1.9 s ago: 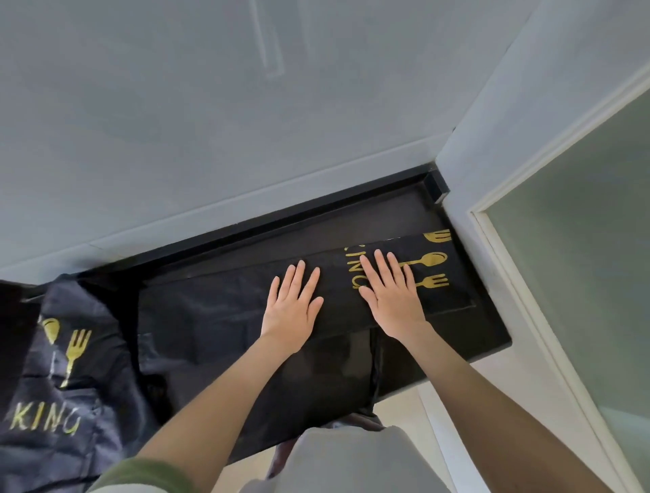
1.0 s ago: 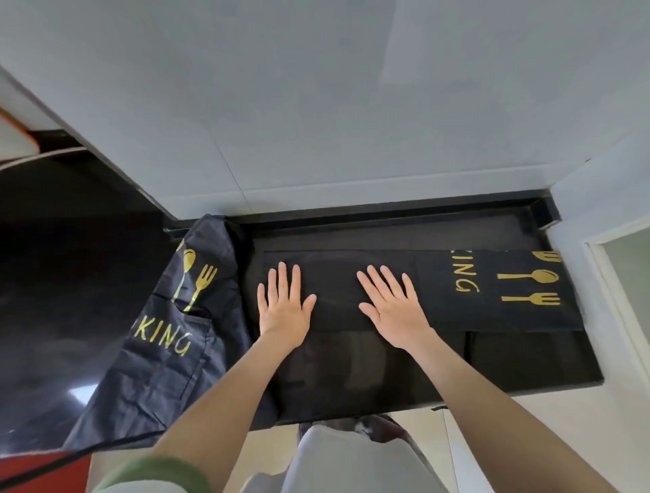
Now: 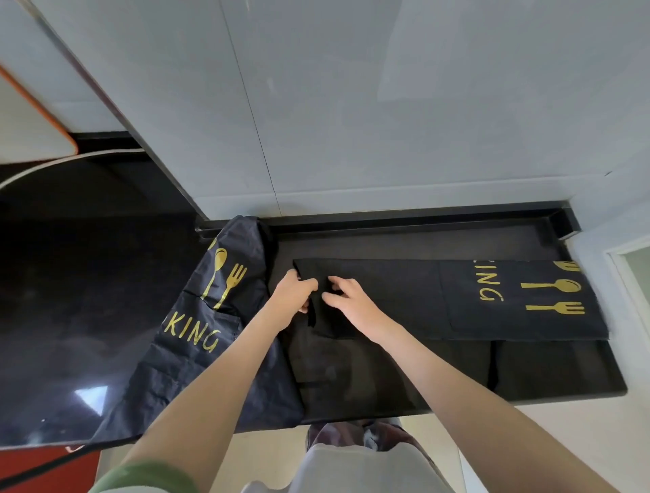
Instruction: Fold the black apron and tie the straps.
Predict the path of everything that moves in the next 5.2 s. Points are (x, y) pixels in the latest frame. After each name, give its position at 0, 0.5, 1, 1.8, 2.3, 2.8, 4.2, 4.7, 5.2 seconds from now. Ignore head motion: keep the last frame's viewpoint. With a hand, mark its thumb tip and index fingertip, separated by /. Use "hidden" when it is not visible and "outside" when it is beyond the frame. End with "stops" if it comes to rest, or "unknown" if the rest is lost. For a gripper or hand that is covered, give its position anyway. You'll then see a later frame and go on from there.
black apron with gold cutlery print: (447, 300) (459, 300) (460, 300) (459, 300) (459, 299) (465, 301) (471, 302) (462, 305) (462, 301)
left hand: (315, 285)/(311, 281) (332, 281)/(347, 261) (362, 295)/(360, 264) (340, 286)/(320, 278) (357, 271)/(354, 277) (378, 281)/(378, 253) (385, 284)/(374, 279) (405, 307)/(415, 282) (387, 295)/(366, 285)
right hand: (322, 291)/(327, 275) (354, 282)/(353, 281) (366, 289)/(379, 262) (369, 307)/(374, 282) (364, 293)/(356, 285) (382, 297)/(384, 298) (386, 299)/(379, 302) (410, 313)/(426, 296) (407, 319)/(422, 289)

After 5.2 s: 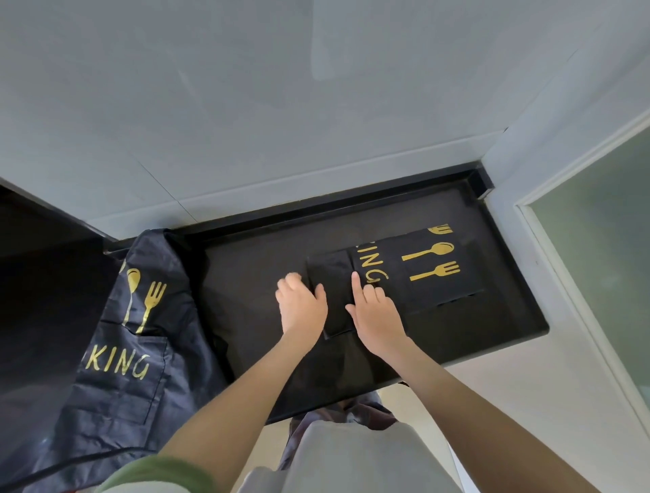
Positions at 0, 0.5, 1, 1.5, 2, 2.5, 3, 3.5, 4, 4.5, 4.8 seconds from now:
black apron with gold cutlery print: (396, 274) (411, 272) (411, 271) (410, 270) (400, 266) (370, 269) (366, 270) (372, 270) (371, 279) stops
left hand: (319, 284)/(300, 277) (363, 273)/(358, 275) (372, 284)/(377, 269) (385, 302)/(394, 272) (369, 279)/(372, 253) (357, 296)/(360, 264) (353, 284)/(354, 262) (348, 235)/(345, 210) (346, 215)/(341, 223) (366, 259)/(369, 238) (361, 266)/(367, 237)
right hand: (344, 303)/(355, 270) (367, 280)/(359, 281) (392, 280)/(402, 275) (394, 285)/(402, 254) (406, 291)/(391, 262) (379, 321)/(362, 293) (380, 285)/(378, 271) (388, 242)/(390, 214) (383, 214)/(379, 221) (384, 242)/(381, 221) (377, 320)/(368, 297)

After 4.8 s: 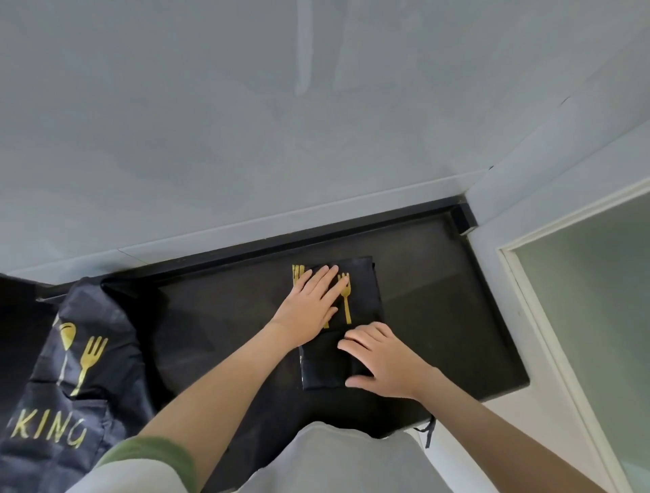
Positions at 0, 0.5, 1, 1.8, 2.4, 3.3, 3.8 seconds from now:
black apron with gold cutlery print: (341, 323) (335, 319) (336, 318) (335, 313) (340, 318) (333, 328) (325, 347)
left hand: (331, 311)/(339, 278) (318, 375)/(326, 329) (313, 337)/(303, 321) (308, 313)/(281, 294) (310, 303)/(312, 295) (300, 314)/(312, 302) (259, 353)/(280, 320)
right hand: (345, 377)/(338, 348) (356, 366)/(345, 335) (362, 327)/(365, 318) (361, 308)/(384, 289) (356, 309)/(351, 266) (323, 362)/(336, 300) (329, 363)/(332, 307)

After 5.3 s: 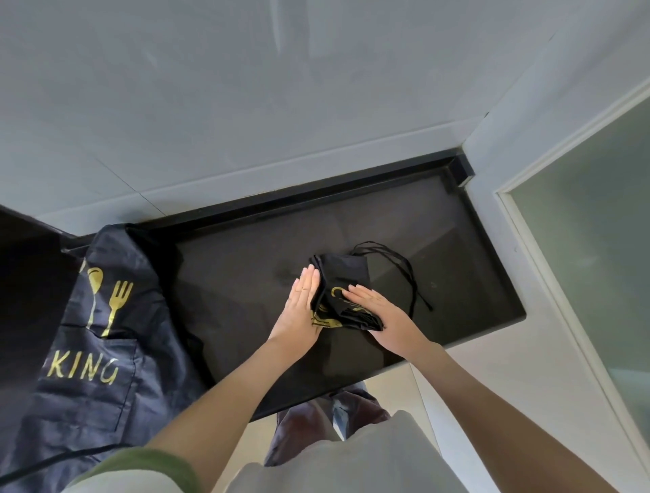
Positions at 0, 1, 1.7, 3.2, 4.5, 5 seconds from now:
black apron with gold cutlery print: (341, 292) (339, 291) (343, 281) (347, 278) (377, 273) (347, 217)
left hand: (321, 305)/(320, 269) (332, 311)/(342, 279) (330, 277)/(325, 279) (339, 249)/(334, 251) (378, 237)/(354, 261) (323, 183)/(315, 196)
right hand: (359, 317)/(346, 288) (336, 324)/(308, 303) (337, 279)/(338, 260) (350, 254)/(356, 252) (373, 185)/(368, 194) (398, 173)/(402, 168)

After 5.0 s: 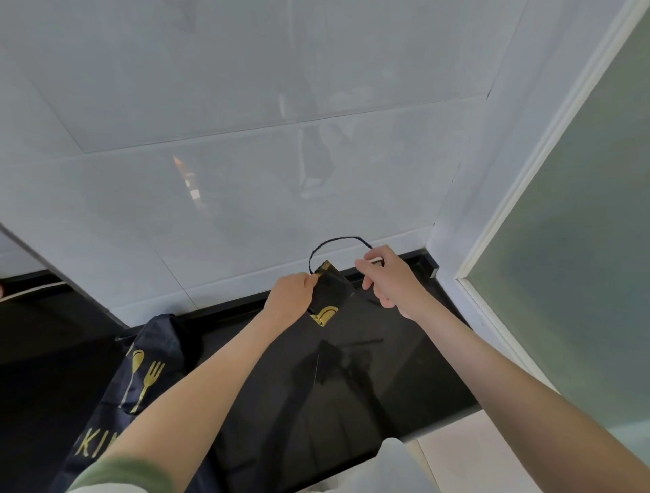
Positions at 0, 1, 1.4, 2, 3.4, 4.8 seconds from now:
black apron with gold cutlery print: (329, 295) (328, 314) (342, 317) (337, 264) (291, 339) (281, 389)
left hand: (312, 273)/(308, 284) (325, 287)/(320, 293) (338, 300)/(330, 302) (306, 249)/(310, 270) (275, 333)/(273, 341) (289, 352)/(285, 381)
right hand: (358, 261)/(362, 259) (340, 291)/(340, 291) (344, 279)/(347, 288) (360, 254)/(338, 269) (309, 336)/(309, 348) (302, 363)/(294, 361)

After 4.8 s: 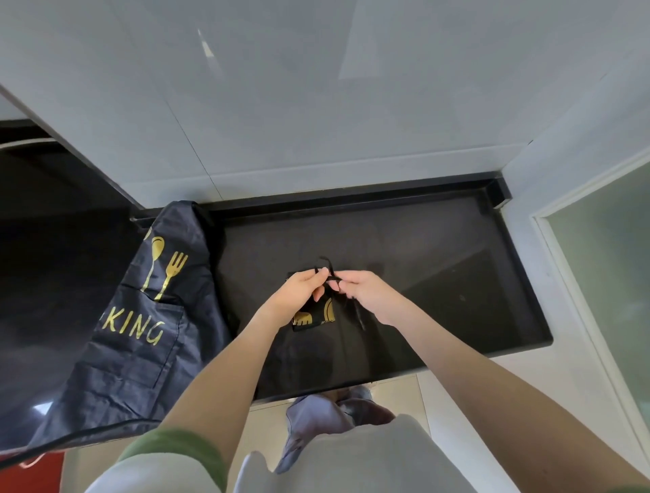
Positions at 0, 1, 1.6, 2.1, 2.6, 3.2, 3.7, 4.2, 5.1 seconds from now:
black apron with gold cutlery print: (314, 303) (314, 305) (313, 306) (313, 304) (313, 303) (318, 302) (323, 285) (326, 294) (322, 293)
left hand: (325, 267)/(320, 297) (315, 271)/(325, 292) (310, 268)/(320, 281) (309, 264)/(316, 280) (308, 263)/(318, 285) (313, 263)/(333, 261) (298, 259)/(319, 271) (299, 265)/(313, 273) (308, 268)/(315, 256)
right hand: (339, 280)/(328, 275) (324, 287)/(323, 295) (317, 285)/(319, 290) (332, 291)/(319, 282) (325, 283)/(328, 301) (352, 254)/(351, 267) (344, 255)/(341, 264) (339, 278)/(335, 267) (321, 280)/(317, 288)

